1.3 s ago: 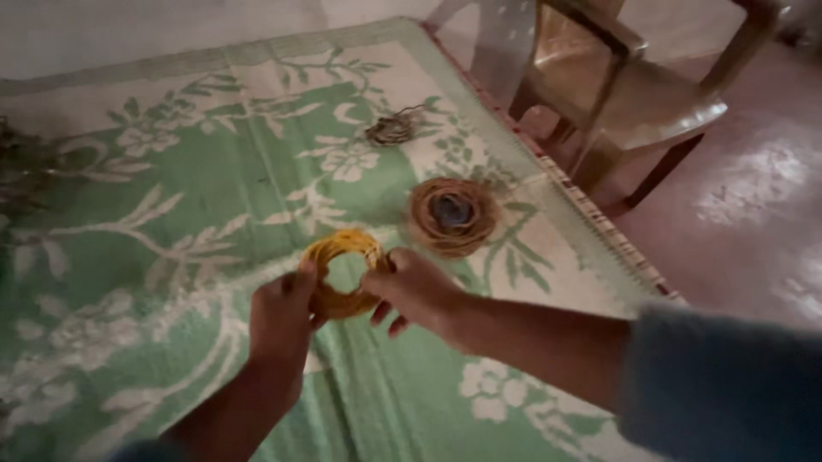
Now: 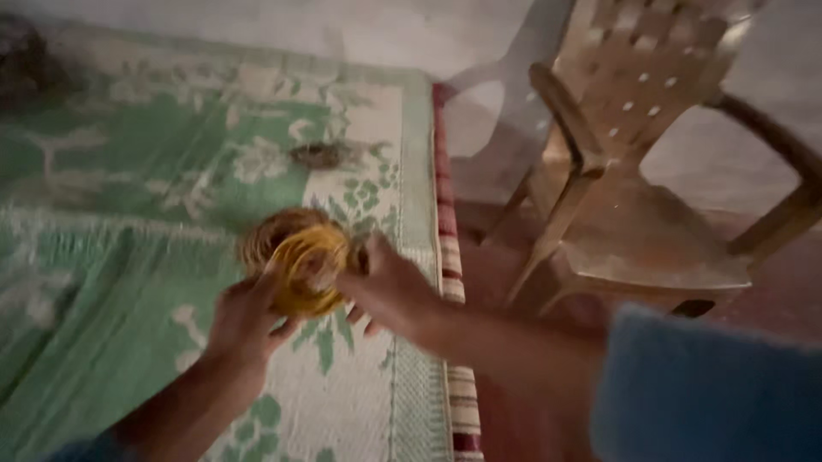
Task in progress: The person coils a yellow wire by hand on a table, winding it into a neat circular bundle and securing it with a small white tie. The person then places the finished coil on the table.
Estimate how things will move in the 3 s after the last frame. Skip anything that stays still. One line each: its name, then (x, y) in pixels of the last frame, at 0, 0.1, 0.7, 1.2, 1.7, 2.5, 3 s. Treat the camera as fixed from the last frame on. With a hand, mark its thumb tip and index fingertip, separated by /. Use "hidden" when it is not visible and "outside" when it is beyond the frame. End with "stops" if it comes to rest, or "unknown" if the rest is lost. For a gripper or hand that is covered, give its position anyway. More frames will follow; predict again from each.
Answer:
coiled yellow wire: (312, 269) (332, 255) (332, 201) (270, 130) (324, 75) stops
left hand: (274, 268)/(291, 278) (289, 254)/(303, 262) (276, 221)/(302, 237) (228, 137)/(227, 133) (317, 106)/(286, 93) (293, 116)/(278, 86) (268, 155)/(244, 123)
right hand: (332, 269)/(356, 256) (349, 255)/(371, 239) (375, 217)/(342, 184) (306, 158)/(280, 137) (329, 97)/(334, 89) (316, 140)/(313, 93) (297, 158)/(285, 93)

